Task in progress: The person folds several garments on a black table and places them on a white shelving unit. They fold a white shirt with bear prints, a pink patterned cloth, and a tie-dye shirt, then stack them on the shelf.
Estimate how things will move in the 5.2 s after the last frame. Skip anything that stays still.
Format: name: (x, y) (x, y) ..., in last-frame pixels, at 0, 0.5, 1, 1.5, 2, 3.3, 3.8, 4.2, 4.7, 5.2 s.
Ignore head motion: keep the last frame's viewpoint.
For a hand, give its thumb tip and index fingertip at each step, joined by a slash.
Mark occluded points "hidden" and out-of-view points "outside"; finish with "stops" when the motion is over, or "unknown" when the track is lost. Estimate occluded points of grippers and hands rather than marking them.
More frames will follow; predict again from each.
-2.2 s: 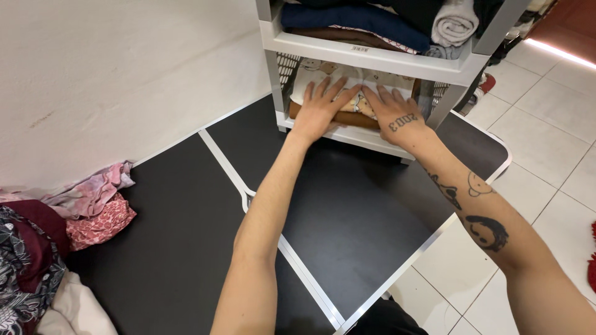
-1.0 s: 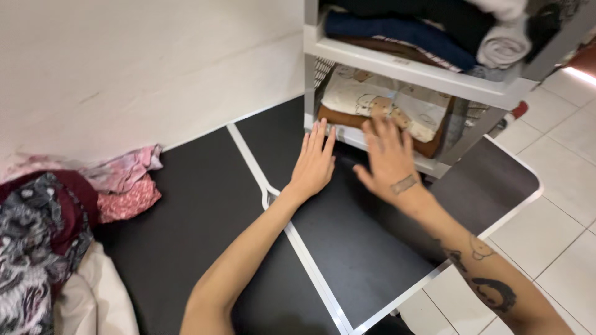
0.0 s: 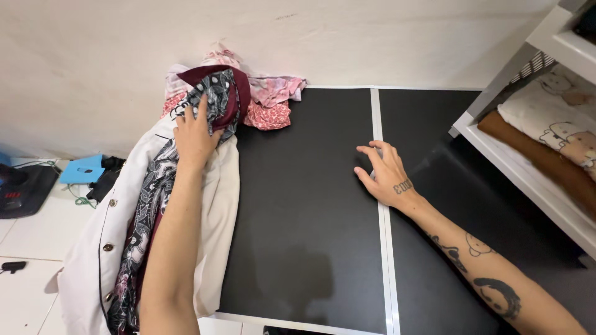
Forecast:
pink leopard-print shorts: (267, 115) (267, 115) (268, 121) (307, 166) (332, 162) (372, 145) (359, 123) (382, 32) (358, 159) (355, 184)
maroon and black batik shirt: (166, 172) (159, 195) (164, 188) (160, 188) (176, 173) stops
left hand: (219, 133)/(202, 96) (175, 123)/(171, 124) (187, 122)/(182, 117) (195, 122)/(166, 105) (400, 221)/(417, 174) (330, 108)/(318, 94) (322, 37)/(315, 30) outside (312, 235)/(315, 223) (310, 288)/(313, 263)
right hand: (358, 172)/(360, 151) (349, 167)/(350, 147) (278, 136)/(272, 123) (360, 207)/(357, 191) (416, 144)/(404, 135) (499, 104)/(481, 83) (463, 41)/(466, 35) (517, 17)/(519, 10) (441, 235)/(431, 227) (441, 286)/(435, 265)

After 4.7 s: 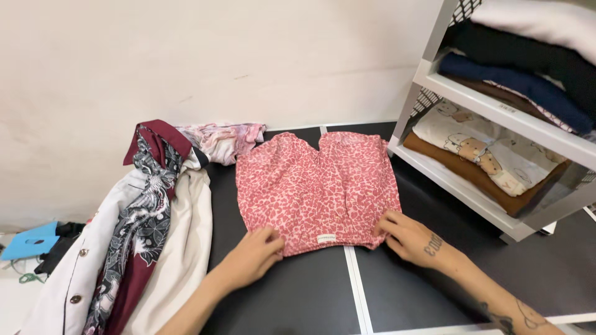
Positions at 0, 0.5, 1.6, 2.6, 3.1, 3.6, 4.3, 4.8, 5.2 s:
pink leopard-print shorts: (317, 191) (317, 214) (333, 204) (367, 200) (352, 212) (360, 223) (329, 209) (323, 215) (323, 216)
left hand: (279, 259)/(281, 248) (282, 310)/(283, 285) (251, 145)/(252, 147) (371, 262)/(365, 246) (354, 300)/(359, 276) (326, 206)/(331, 201) (301, 198)/(289, 178) (272, 265)/(275, 246) (271, 262)/(273, 250)
right hand: (388, 240)/(379, 235) (392, 282)/(384, 264) (305, 266)/(299, 262) (381, 278)/(387, 256) (382, 289)/(372, 275) (444, 275)/(434, 263) (410, 242)/(389, 226) (370, 256)/(362, 234) (373, 252)/(369, 240)

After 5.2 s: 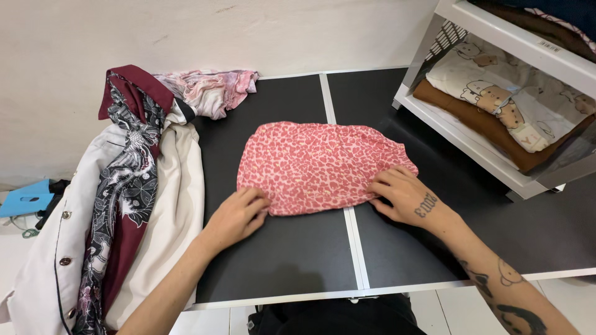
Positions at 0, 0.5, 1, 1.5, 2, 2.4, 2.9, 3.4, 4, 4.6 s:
pink leopard-print shorts: (321, 167) (324, 177) (324, 176) (324, 184) (325, 187) (314, 184) (315, 186) (312, 181) (298, 173) (316, 156)
left hand: (267, 215)/(269, 204) (272, 136)/(270, 116) (268, 142)/(270, 132) (258, 167)/(263, 156) (271, 175)/(257, 171) (262, 177)/(254, 160) (264, 173)/(237, 143) (264, 211)/(243, 212) (229, 160)/(220, 155) (278, 108)/(269, 102)
right hand: (373, 203)/(370, 192) (362, 139)/(360, 123) (370, 143)/(367, 131) (383, 160)/(379, 153) (377, 164)/(384, 164) (337, 150)/(342, 142) (265, 170)/(247, 159) (265, 160)/(260, 154) (266, 127)/(269, 120) (318, 91)/(318, 88)

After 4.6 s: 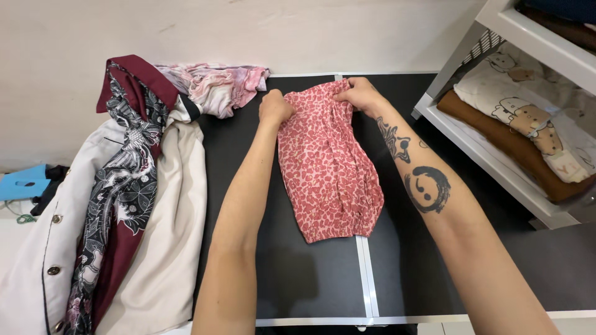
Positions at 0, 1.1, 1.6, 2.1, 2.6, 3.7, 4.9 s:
pink leopard-print shorts: (328, 166) (321, 161) (330, 177) (331, 185) (332, 188) (324, 186) (320, 178)
left hand: (290, 110)/(281, 104) (288, 100)/(284, 89) (290, 157)/(298, 145) (309, 220)/(313, 176) (312, 259)/(324, 228) (326, 236)/(326, 202) (312, 194)/(306, 167)
right hand: (336, 97)/(336, 93) (320, 88)/(323, 81) (356, 144)/(351, 137) (372, 194)/(360, 168) (373, 237)/(363, 220) (350, 206)/(351, 192) (332, 173)/(335, 160)

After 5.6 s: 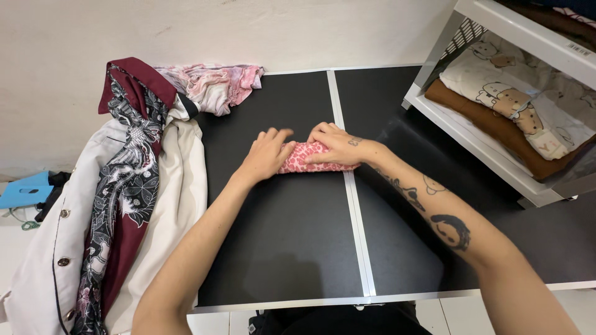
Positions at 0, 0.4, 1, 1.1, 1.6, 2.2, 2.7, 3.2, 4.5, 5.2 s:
pink leopard-print shorts: (307, 157) (314, 160) (357, 181) (367, 185) (450, 189) (539, 119) outside outside outside outside
left hand: (294, 144)/(291, 135) (297, 150)/(292, 149) (337, 156)/(339, 142) (353, 163)/(349, 150) (433, 173)/(423, 160) (538, 105)/(539, 99) outside outside outside outside
right hand: (308, 161)/(310, 144) (314, 149)/(313, 136) (345, 162)/(348, 158) (354, 166)/(354, 159) (442, 175)/(441, 161) (495, 107)/(471, 111) outside outside (431, 205)/(437, 182) (432, 201)/(433, 190)

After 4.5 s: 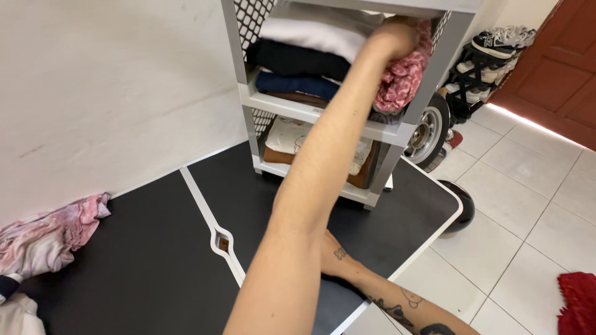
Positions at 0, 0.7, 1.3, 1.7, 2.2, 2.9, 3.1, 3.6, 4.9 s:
pink leopard-print shorts: (404, 76) (405, 74) (415, 43) (370, 82) hidden hidden hidden hidden hidden
pink tie-dye garment: (51, 237) (51, 237) (51, 237) (51, 237) (51, 237) (43, 231) (69, 238) (107, 258) (121, 255)
left hand: (414, 31)/(414, 23) (437, 20)/(440, 10) (401, 71)/(407, 26) (199, 218)/(189, 196) (24, 282)/outside (77, 253)/(30, 236) (151, 255)/(133, 231) (161, 270)/(139, 259) (153, 278)/(96, 263)
right hand: (292, 250)/(290, 227) (293, 245)/(291, 235) (292, 243)/(290, 233) (249, 263)/(241, 248) (132, 306)/(119, 286) (146, 305)/(135, 287) (162, 247)/(159, 230) (176, 243)/(165, 235) (166, 212)/(156, 216)

